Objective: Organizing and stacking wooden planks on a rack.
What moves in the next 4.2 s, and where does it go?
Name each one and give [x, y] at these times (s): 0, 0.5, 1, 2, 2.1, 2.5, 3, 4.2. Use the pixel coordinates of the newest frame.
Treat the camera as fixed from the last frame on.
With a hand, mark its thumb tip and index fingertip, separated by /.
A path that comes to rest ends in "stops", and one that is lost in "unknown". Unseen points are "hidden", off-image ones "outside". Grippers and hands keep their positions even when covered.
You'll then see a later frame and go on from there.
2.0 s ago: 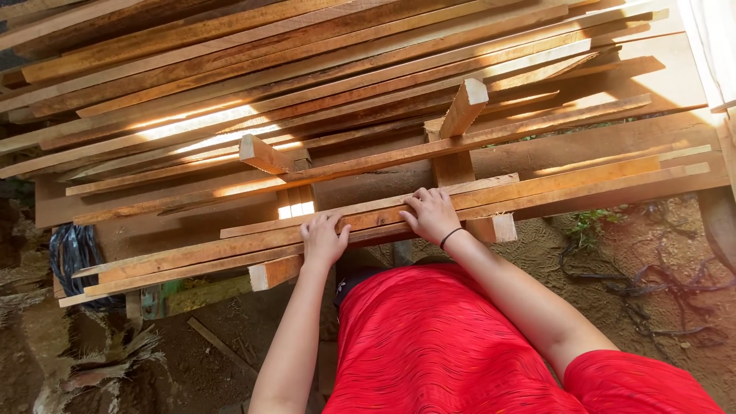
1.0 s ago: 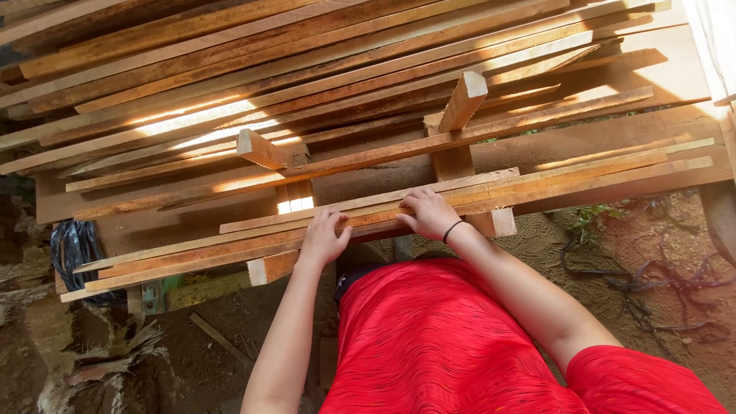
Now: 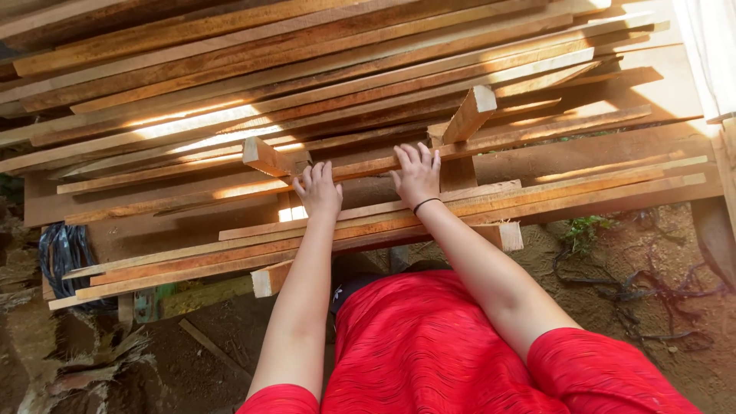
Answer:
brown plank with dark edge: [362, 168] [363, 193] [366, 196] [372, 205] [372, 206] [376, 206] [376, 204] [364, 204]
left hand: [338, 187]/[328, 164] [350, 201]/[341, 195] [335, 195]/[332, 202] [336, 206]/[329, 206] [337, 208]/[332, 210] [348, 220]/[333, 213] [347, 216]/[333, 211] [351, 217]/[338, 205]
right hand: [392, 175]/[396, 148] [394, 183]/[403, 180] [398, 186]/[405, 187] [399, 200]/[406, 191] [399, 200]/[404, 192] [397, 209]/[406, 198] [392, 207]/[403, 197] [396, 213]/[401, 194]

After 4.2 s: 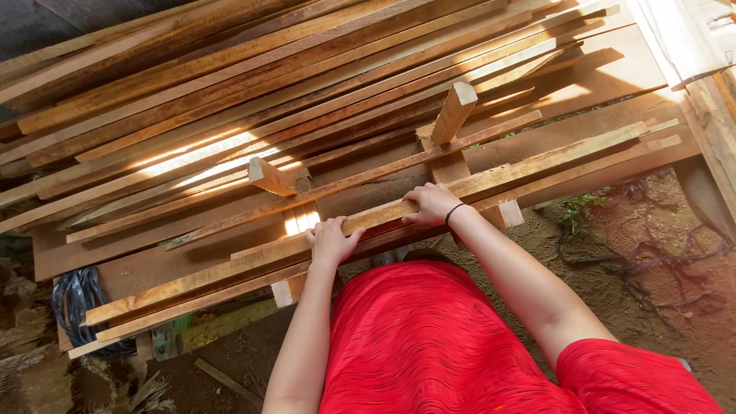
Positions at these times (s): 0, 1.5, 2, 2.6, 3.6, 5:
tapered plank with greenish tip: [355, 179] [355, 179] [355, 179] [372, 184] [371, 195] [379, 207]
left hand: [361, 230]/[346, 220] [368, 256]/[351, 221] [371, 257]/[353, 223] [372, 261]/[354, 228] [374, 262]/[353, 229] [356, 208]/[339, 197]
right hand: [405, 221]/[407, 202] [395, 212]/[407, 189] [395, 213]/[410, 200] [384, 182]/[387, 179] [391, 199]/[390, 184] [388, 207]/[391, 196]

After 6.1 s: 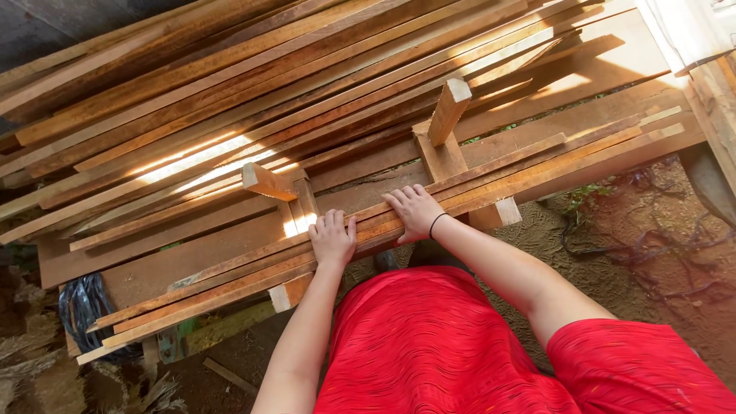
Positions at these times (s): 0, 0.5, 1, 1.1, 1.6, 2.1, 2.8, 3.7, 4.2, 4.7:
long tan wooden plank: [383, 235] [383, 235] [351, 244] [346, 244] [357, 245] [366, 191] [370, 180] [373, 197] [378, 209] [385, 232]
orange wooden plank: [379, 228] [379, 228] [350, 236] [345, 236] [354, 237] [361, 183] [361, 173] [374, 186] stops
brown plank with dark edge: [371, 222] [371, 222] [343, 229] [337, 229] [346, 230] [352, 176] [348, 167] [365, 179] stops
tapered plank with greenish tip: [373, 212] [366, 212] [353, 216] [350, 216] [355, 219] [354, 164] [352, 162] [364, 169] stops
thin plank with yellowish tip: hidden hidden [359, 231] [354, 231] [361, 232] [369, 178] [367, 167] [382, 178] stops
long pale wooden plank: hidden hidden hidden hidden hidden [350, 201] [363, 186] [376, 197] stops
left hand: [356, 218]/[343, 214] [349, 231]/[354, 229] [336, 261]/[347, 246] [339, 257]/[349, 242] [343, 254]/[355, 239] [330, 208]/[344, 193] [348, 235]/[367, 233] [350, 224]/[347, 211] [353, 229]/[349, 217] [367, 254]/[360, 241]
right hand: [401, 245]/[387, 194] [409, 236]/[388, 194] [406, 241]/[384, 197] [404, 240]/[383, 195] [411, 241]/[389, 199] [402, 196]/[383, 145] [398, 204]/[379, 154] [394, 202]/[393, 192] [399, 210]/[398, 195] [420, 230]/[421, 215]

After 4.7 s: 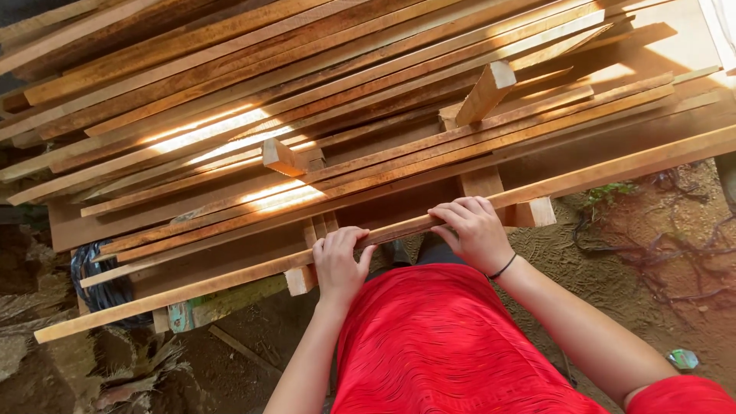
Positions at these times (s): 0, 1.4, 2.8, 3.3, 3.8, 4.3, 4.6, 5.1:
long pale wooden plank: [400, 186] [400, 186] [392, 191] [394, 202] [397, 208] [391, 215] stops
left hand: [375, 248]/[368, 234] [361, 234]/[355, 227] [358, 221]/[353, 206] [354, 219]/[347, 210] [359, 223]/[351, 215] [362, 220]/[351, 221] [365, 225]/[350, 223] [352, 217]/[336, 196]
right hand: [431, 227]/[433, 211] [423, 214]/[428, 206] [417, 197]/[419, 183] [421, 196]/[427, 184] [418, 206]/[428, 192] [415, 208]/[430, 201] [415, 227]/[430, 202] [411, 199]/[414, 176]

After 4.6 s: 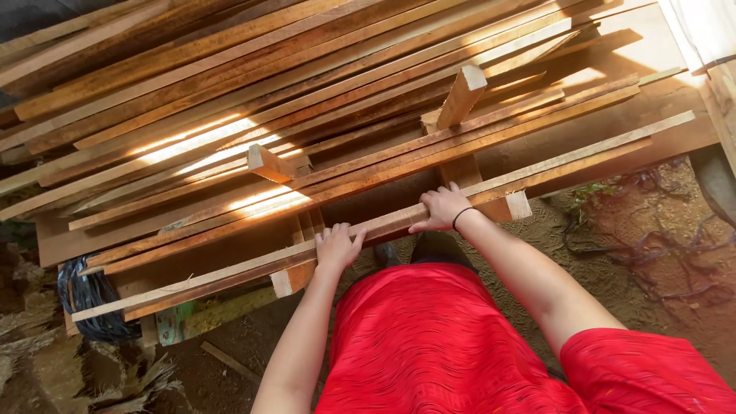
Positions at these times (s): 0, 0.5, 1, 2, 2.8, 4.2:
orange wooden plank: [373, 179] [373, 179] [380, 179] [386, 197] [387, 210] [386, 210]
left hand: [361, 229]/[348, 228] [349, 222]/[333, 201] [337, 206]/[328, 192] [344, 221]/[338, 209] [349, 221]/[335, 213] [370, 233]/[341, 214]
right hand: [412, 231]/[425, 206] [407, 202]/[410, 180] [406, 180]/[405, 167] [417, 197]/[415, 184] [420, 198]/[424, 185] [407, 228]/[412, 189]

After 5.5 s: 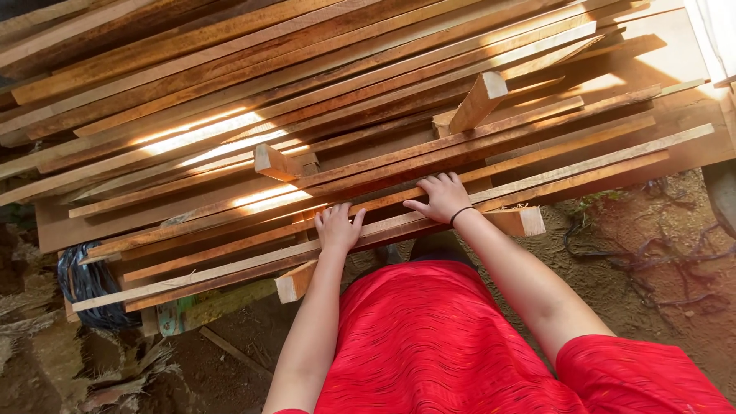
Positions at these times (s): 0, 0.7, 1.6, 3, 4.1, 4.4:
orange wooden plank: [390, 200] [390, 215] stops
left hand: [362, 209]/[350, 206] [357, 220]/[348, 215] [345, 215]/[336, 204] [353, 213]/[341, 213] stops
right hand: [408, 203]/[420, 186] [410, 212]/[415, 187] [419, 192]/[423, 175] [402, 209]/[419, 190] [408, 198]/[416, 183] [412, 203]/[415, 188]

